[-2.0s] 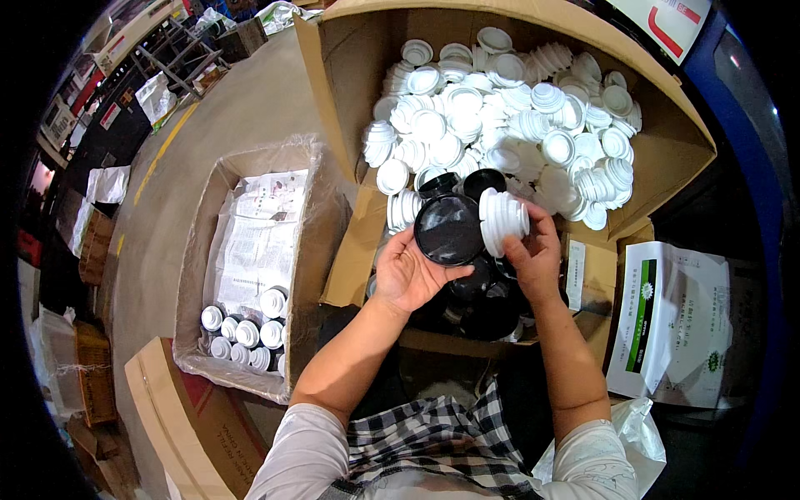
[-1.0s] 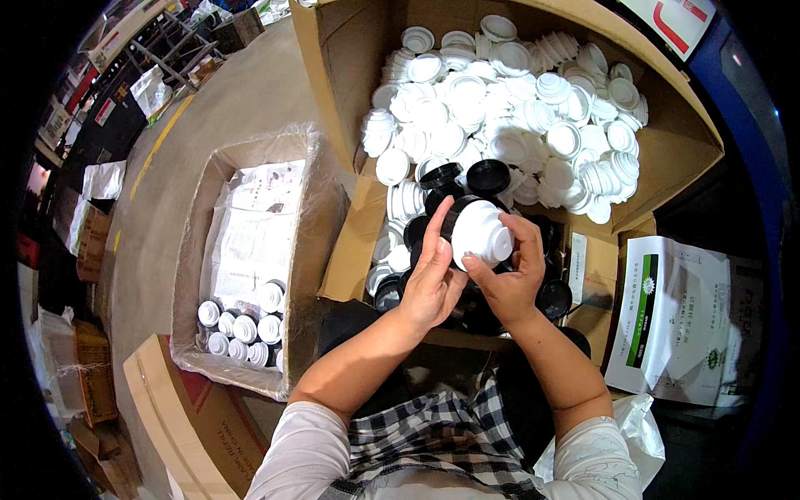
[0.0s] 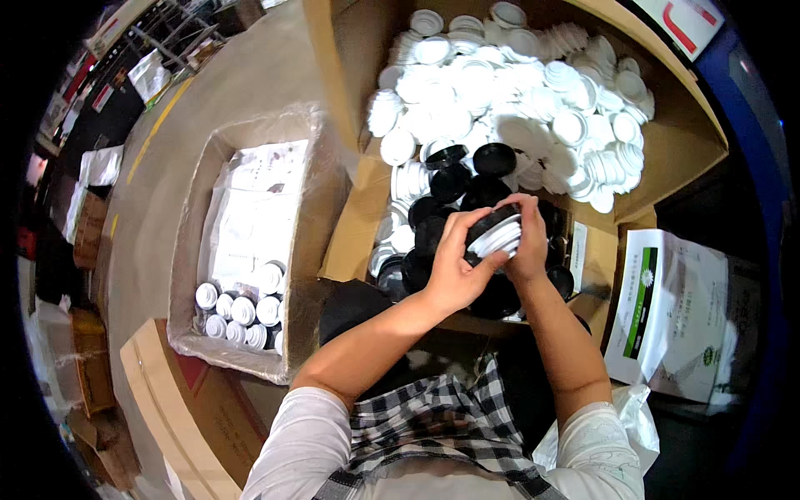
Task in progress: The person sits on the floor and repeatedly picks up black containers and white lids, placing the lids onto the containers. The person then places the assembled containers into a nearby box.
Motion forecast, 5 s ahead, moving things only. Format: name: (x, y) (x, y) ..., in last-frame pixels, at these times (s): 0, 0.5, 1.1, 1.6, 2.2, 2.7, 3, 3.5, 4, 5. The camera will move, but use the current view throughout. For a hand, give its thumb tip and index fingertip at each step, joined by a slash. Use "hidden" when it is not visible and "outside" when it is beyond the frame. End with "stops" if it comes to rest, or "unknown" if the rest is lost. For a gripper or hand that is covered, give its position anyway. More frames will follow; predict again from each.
black round container: (488, 225) (457, 221) (242, 270) stops
white ridged lid: (496, 239) (457, 221) (238, 268) stops
black round container: (446, 156) (446, 156) (446, 156) (446, 156) (456, 144) (474, 181) (493, 225) (496, 256) (499, 285) (471, 207)
white ridged lid: hidden hidden hidden hidden hidden (524, 201) (509, 206) (501, 213) (522, 199) (500, 216)
left hand: (504, 253)/(488, 212) (452, 226)/(436, 204) (229, 270)/(236, 275) (399, 170)/(386, 151) (443, 171)/(439, 156) (465, 205)/(458, 167) (447, 198)/(470, 186) (458, 232)/(473, 228) (484, 245)/(513, 243) (440, 205)/(472, 185)
right hand: (532, 200)/(503, 205) (518, 187)/(485, 190) (517, 183)/(519, 183) (517, 188)/(517, 186) (514, 200)/(517, 185) (553, 186)/(509, 180) (546, 189)/(501, 182) (531, 206)/(506, 202) (549, 196)/(520, 183) (480, 242)/(522, 198)

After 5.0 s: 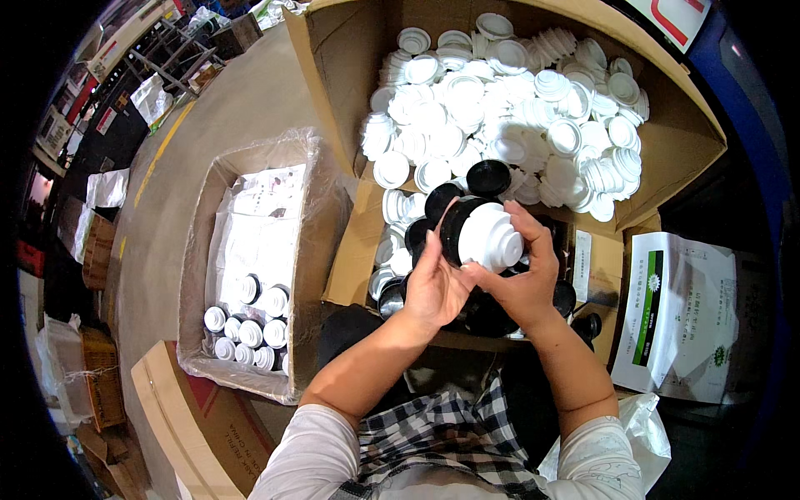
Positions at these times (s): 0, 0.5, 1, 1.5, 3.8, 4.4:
black round container: (462, 230) (461, 232) (463, 241) (463, 244) (282, 253) (267, 262)
white ridged lid: (490, 239) (488, 242) (504, 242) (481, 251) (281, 242) (264, 259)
left hand: (430, 231)/(463, 208) (430, 231)/(472, 217) (417, 215)/(477, 216) (435, 220)/(469, 233) (267, 243)/(279, 238) (312, 199)/(298, 193)
right hand: (471, 266)/(512, 219) (470, 269)/(511, 222) (486, 274)/(523, 215) (482, 282)/(484, 235) (547, 180)/(560, 170) (578, 190)/(576, 175)

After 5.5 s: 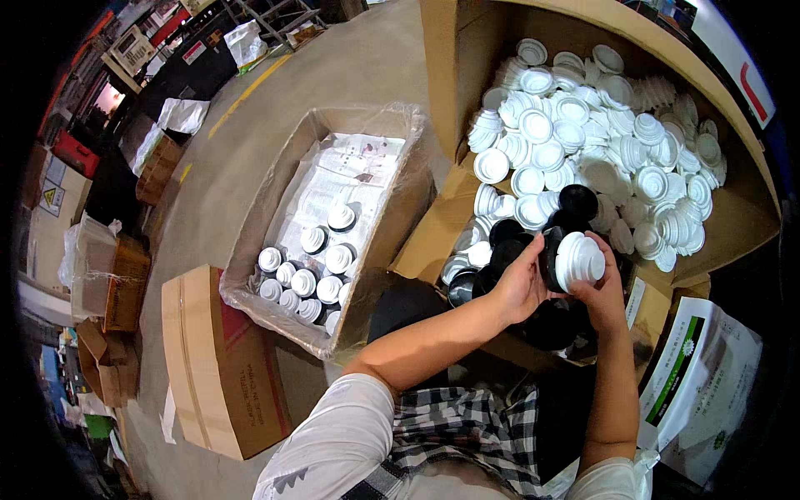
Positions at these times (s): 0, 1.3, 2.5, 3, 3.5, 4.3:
black round container: (555, 259) (549, 241) hidden (554, 245) (569, 255) (332, 234)
white ridged lid: (580, 261) (604, 256) (572, 255) (570, 256) (575, 269) (328, 226)
left hand: (536, 233)/(571, 241) (514, 222)/(543, 212) unknown
right hand: (576, 281)/(586, 236) (586, 277)/(621, 230) (549, 281)/(597, 234) (588, 273)/(595, 218) (615, 243)/(589, 241) (609, 243)/(596, 236)

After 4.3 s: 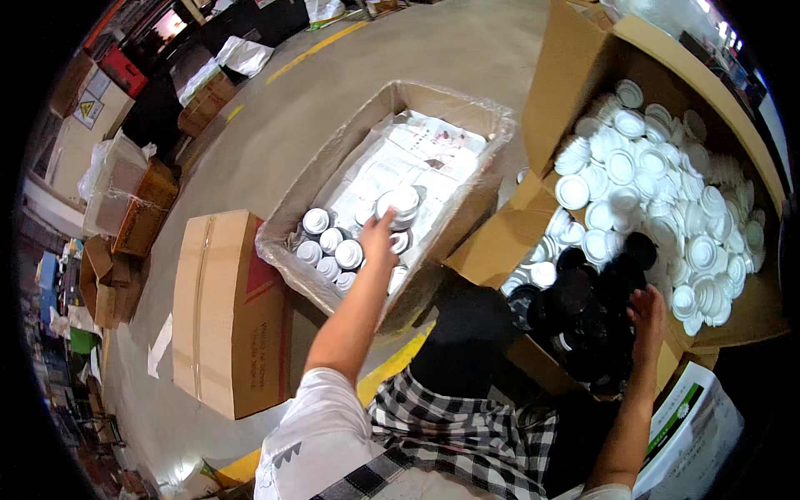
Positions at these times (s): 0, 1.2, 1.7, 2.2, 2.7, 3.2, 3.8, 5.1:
black round container: hidden (367, 209) (353, 212) stops
white ridged lid: hidden (366, 203) (353, 207) (349, 215) stops
black round container: (400, 212) (408, 205) (408, 205) (396, 208) (383, 235) (372, 231) (372, 231) (401, 238)
white ridged lid: (399, 204) (408, 201) (408, 201) (396, 204) (383, 232) (372, 229) (372, 229) (400, 236)
left hand: (395, 208)/(385, 213) (388, 219)/(380, 209) (378, 209)/(369, 197) (405, 215)/(396, 193) (393, 239)/(385, 225) (405, 262)/(410, 240) (431, 256)/(432, 266) (405, 243)/(392, 227)
right hand: (661, 298)/(648, 287) (647, 332)/(642, 329) (642, 331)/(637, 330) (642, 328)/(636, 328) (642, 329)/(636, 327) (647, 333)/(639, 329) (649, 333)/(641, 329) (655, 340)/(646, 337)

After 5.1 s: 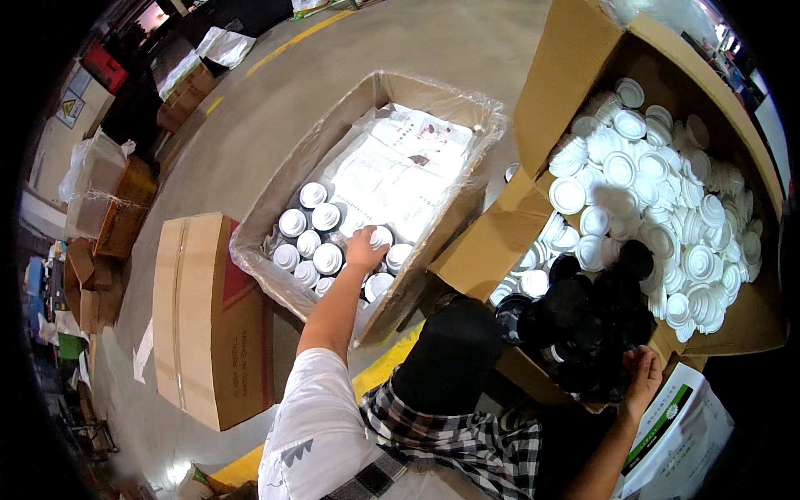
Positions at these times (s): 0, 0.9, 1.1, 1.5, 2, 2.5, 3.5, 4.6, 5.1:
black round container: hidden hidden (567, 274) (590, 307) (593, 290) (590, 289) (593, 312) (608, 304) (602, 289)
white ridged lid: hidden hidden hidden (700, 287) (685, 277) (620, 325) (613, 325) (601, 321) (597, 299)
left hand: (386, 245)/(372, 227) (560, 305)/(574, 264) (563, 333)/(587, 282) (594, 292)/(608, 283) (576, 254)/(613, 256) (566, 253)/(611, 275) (597, 290)/(614, 304) (602, 298)/(606, 292) (590, 269)/(590, 287)
right hand: (648, 354)/(639, 350) (646, 344)/(639, 338) (677, 332)/(670, 327) (701, 284)/(717, 281) (683, 276)/(689, 280) (609, 359)/(634, 301) (602, 349)/(636, 315) (637, 304)/(624, 296) (629, 291)/(613, 293)

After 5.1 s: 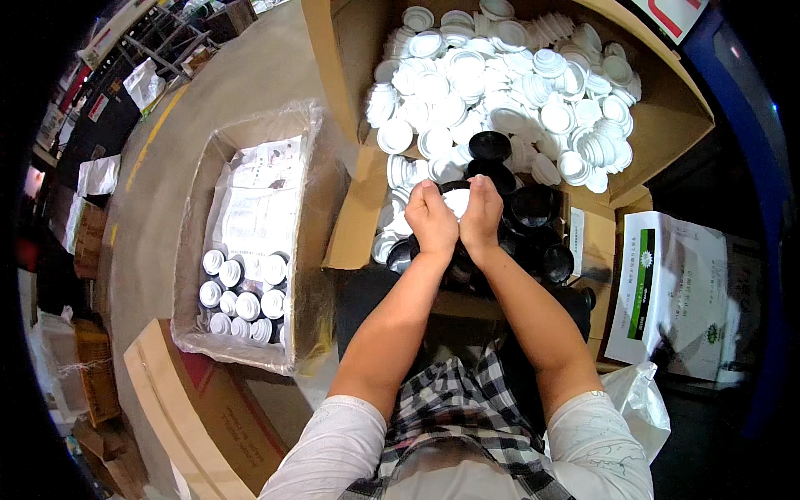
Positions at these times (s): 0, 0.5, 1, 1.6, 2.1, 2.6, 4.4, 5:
black round container: (455, 192) (334, 221) (257, 271) (269, 314) stops
white ridged lid: (455, 204) (329, 227) (255, 269) (267, 313) stops
black round container: hidden (425, 257) (425, 257) (425, 257) (425, 257) (425, 257) (463, 199) (460, 197)
white ridged lid: hidden hidden hidden hidden hidden hidden (500, 194) (477, 200)
plastic-lined cardboard box with newspaper: (256, 234) (256, 234) (256, 234) (252, 239) (261, 250) (276, 270) (283, 258) (283, 258)
left hand: (427, 183)/(441, 197) (318, 233)/(304, 216) (241, 277)/(236, 281) (309, 264)/(299, 261) (313, 331)/(310, 319) (327, 355)/(319, 345) (426, 191)/(454, 181) (439, 199)/(458, 180)
right hand: (477, 177)/(469, 189) (465, 195)/(442, 204) (461, 244)/(452, 258) (462, 253)/(453, 265) (446, 270)/(446, 271) (541, 212)/(532, 217) (502, 220)/(508, 172) (472, 229)/(491, 181)

